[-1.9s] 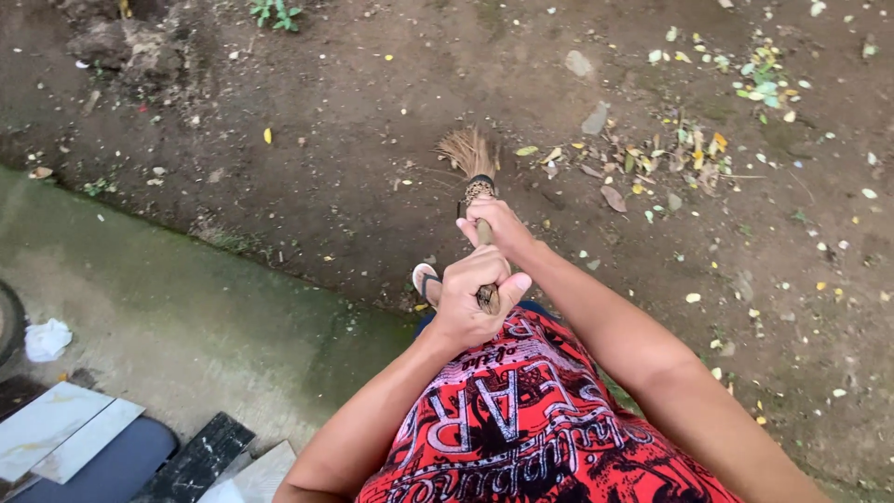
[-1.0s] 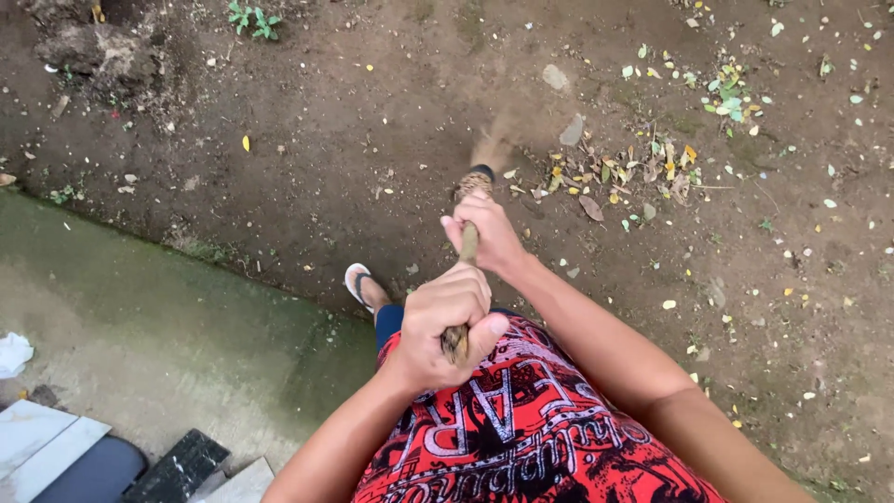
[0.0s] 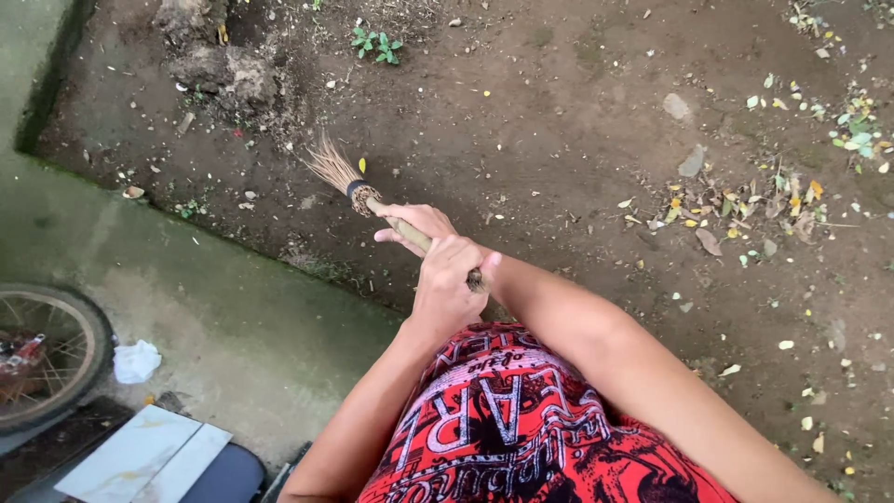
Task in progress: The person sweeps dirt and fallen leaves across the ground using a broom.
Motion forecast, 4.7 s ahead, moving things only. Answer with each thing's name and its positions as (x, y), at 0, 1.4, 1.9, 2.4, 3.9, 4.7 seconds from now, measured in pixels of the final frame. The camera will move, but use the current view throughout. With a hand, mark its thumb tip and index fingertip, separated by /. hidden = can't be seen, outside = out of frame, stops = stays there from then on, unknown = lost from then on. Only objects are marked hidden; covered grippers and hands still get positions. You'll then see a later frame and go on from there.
stick broom with wooden handle: (380, 210) (549, 194) (446, 194) (541, 224) (510, 78) (640, 155)
left hand: (495, 258)/(478, 270) (582, 326)/(536, 329) (539, 303)/(511, 317) (623, 324)/(587, 334) (605, 159)/(576, 168) (710, 253)/(675, 251)
right hand: (381, 238)/(374, 207) (507, 212)/(515, 214) (426, 224)/(445, 227) (504, 245)/(522, 250) (476, 124)/(487, 120) (595, 183)/(605, 171)

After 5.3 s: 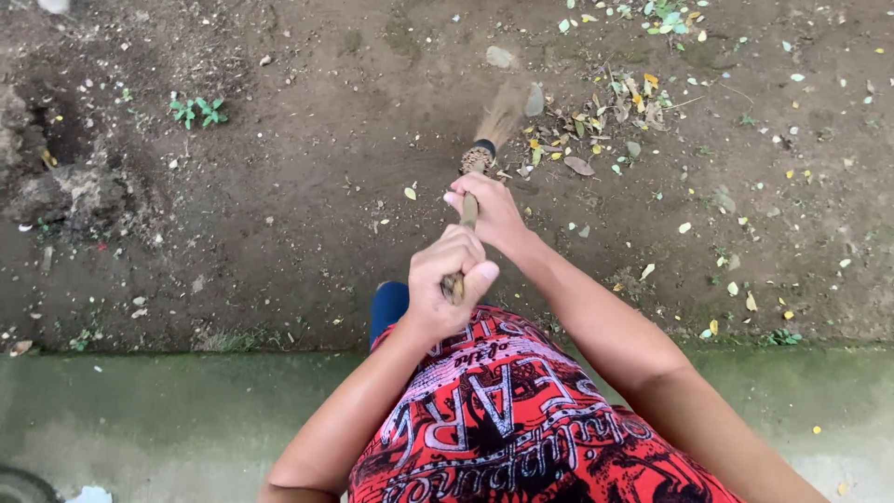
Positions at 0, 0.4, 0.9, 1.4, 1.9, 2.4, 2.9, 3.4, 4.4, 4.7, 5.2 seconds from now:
stick broom with wooden handle: (475, 170) (385, 207) (328, 285) (449, 264) (585, 219) (587, 209) (472, 225) (560, 213) (809, 185) (821, 183) (735, 181)
pile of fallen leaves: (601, 120) (601, 120) (601, 120) (601, 120) (601, 120) (601, 120) (601, 120) (601, 120) (836, 120) stops
left hand: (494, 264)/(467, 282) (501, 309)/(463, 325) (448, 315)/(424, 334) (559, 302)/(530, 320) (661, 307)/(626, 320) (697, 339)/(647, 352) (645, 315)/(589, 327) (700, 281)/(658, 291) (889, 277)/(851, 285) outside outside/(868, 268)
right hand: (447, 199)/(456, 192) (382, 239)/(392, 236) (338, 306)/(340, 289) (446, 287)/(450, 270) (547, 248)/(559, 247) (540, 242)/(549, 238) (455, 255)/(461, 248) (540, 241)/(545, 229) (730, 210)/(738, 211) (732, 213)/(736, 211) (681, 212)/(687, 198)

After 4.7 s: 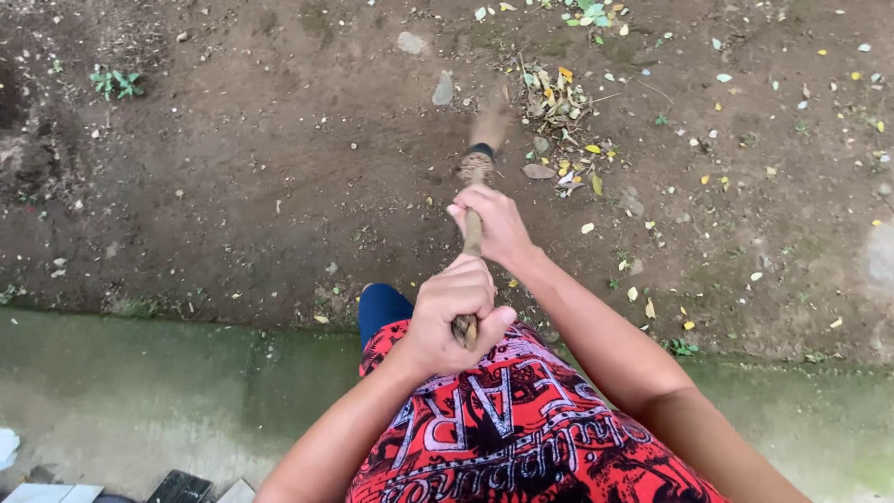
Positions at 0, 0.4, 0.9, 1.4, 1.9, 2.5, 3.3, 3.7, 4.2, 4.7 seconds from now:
stick broom with wooden handle: (475, 182) (400, 175) (492, 171) (554, 174) (451, 78) outside outside outside outside outside
pile of fallen leaves: (562, 126) (562, 126) (562, 126) (580, 116) (584, 119) (584, 119) (584, 119) (612, 115) (607, 99) (607, 99)
left hand: (511, 311)/(472, 319) (512, 268)/(482, 270) (537, 274)/(512, 265) (532, 268)/(506, 268) (502, 206)/(465, 203) (407, 2)/(389, 9) (516, 41)/(495, 37) (602, 40)/(578, 32) outside outside
right hand: (452, 209)/(459, 208) (398, 205)/(406, 191) (479, 196)/(483, 193) (524, 191)/(530, 190) (438, 117)/(445, 117) (340, 6)/(351, 3) (479, 7)/(484, 10) (570, 16)/(577, 23) outside outside

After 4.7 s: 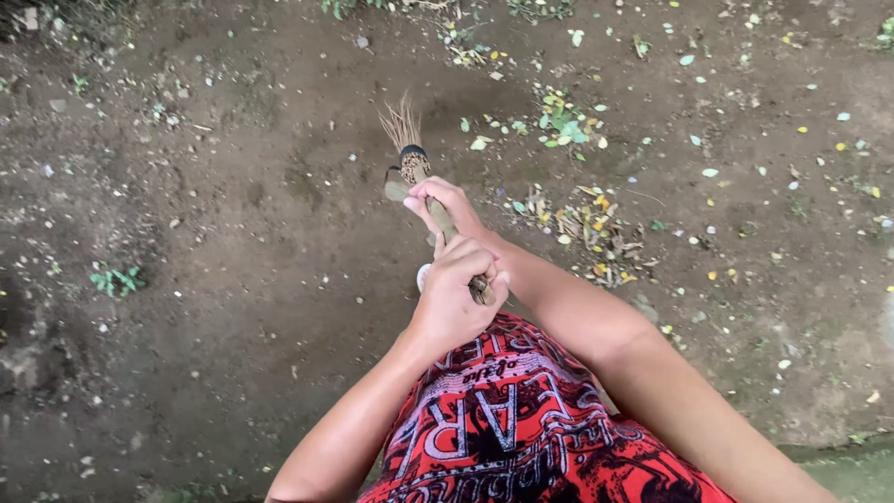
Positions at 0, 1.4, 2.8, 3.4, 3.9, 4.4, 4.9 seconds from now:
stick broom with wooden handle: (420, 179) (553, 166) outside outside outside outside outside
left hand: (505, 277)/(485, 281) (585, 246)/(566, 245) (459, 55)/(437, 58) outside outside outside outside
right hand: (408, 201)/(421, 200) (528, 190)/(540, 192) (385, 45)/(394, 43) outside outside outside outside

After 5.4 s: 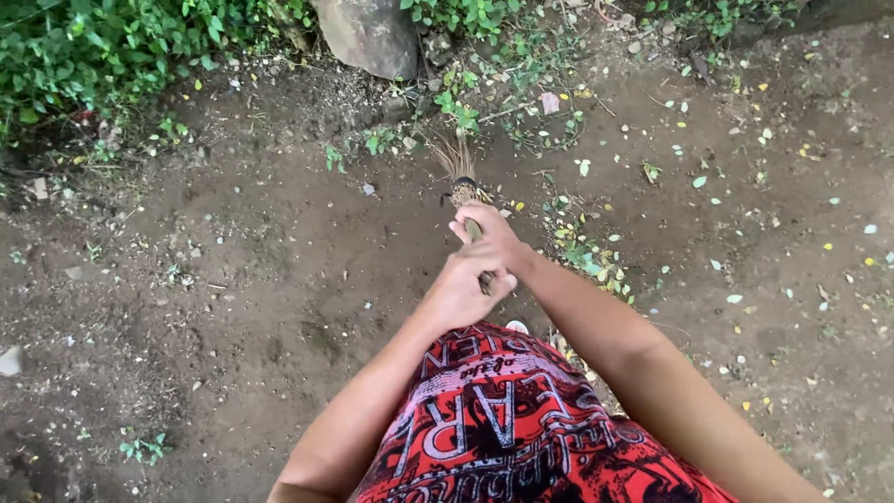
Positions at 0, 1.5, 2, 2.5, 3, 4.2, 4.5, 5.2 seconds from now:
stick broom with wooden handle: (467, 200) (514, 264) (544, 278) (642, 296) (635, 291) (577, 312) (605, 321) (641, 305)
tangled dry twig: hidden (535, 211) (551, 201) (728, 246) (619, 181) stops
left hand: (511, 281)/(495, 280) (614, 376)/(593, 385) (587, 369)/(571, 374) (637, 398)/(619, 402) (647, 435)/(616, 439) (626, 406)/(607, 410) (632, 413)/(611, 423) (681, 459)/(623, 455)
right hand: (452, 226)/(461, 221) (485, 281)/(496, 277) (512, 296)/(524, 292) (586, 303)/(596, 303) (576, 298)/(589, 301) (544, 329)/(554, 323) (556, 335)/(565, 324) (572, 324)/(589, 313)

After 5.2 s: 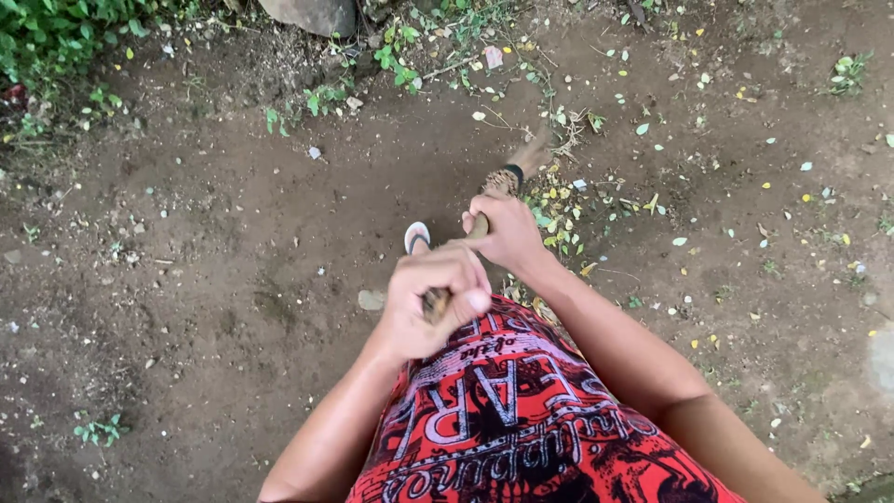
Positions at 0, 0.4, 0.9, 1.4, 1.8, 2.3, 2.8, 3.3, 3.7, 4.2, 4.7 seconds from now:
stick broom with wooden handle: (496, 191) (442, 80) outside outside (461, 22) (550, 27) outside outside (451, 18) (553, 17) outside
tangled dry twig: (566, 136) (566, 136) (566, 136) (566, 136) (566, 136) (597, 86) (581, 76) (581, 76) (581, 76) (611, 43) outside
pale pink scrap: (492, 56) (492, 56) (492, 56) (492, 56) (489, 42) (520, 50) stops
left hand: (489, 296)/(453, 310) (477, 241)/(446, 206) (427, 64)/(408, 71) (430, 24)/(408, 35) (484, 68)/(473, 80) (532, 59)/(510, 89) (504, 69)/(481, 75) (451, 47)/(432, 55) (472, 62)/(453, 74) (519, 21)/(497, 68) (533, 31)/(506, 43)
right hand: (460, 235)/(477, 224) (427, 132)/(441, 132) (380, 40)/(390, 37) (389, 26)/(399, 24) (449, 75)/(459, 75) (508, 88)/(521, 94) (450, 39)/(459, 36) (387, 46)/(397, 44) (440, 78)/(450, 77) (512, 83)/(523, 89) (448, 26)/(456, 24)

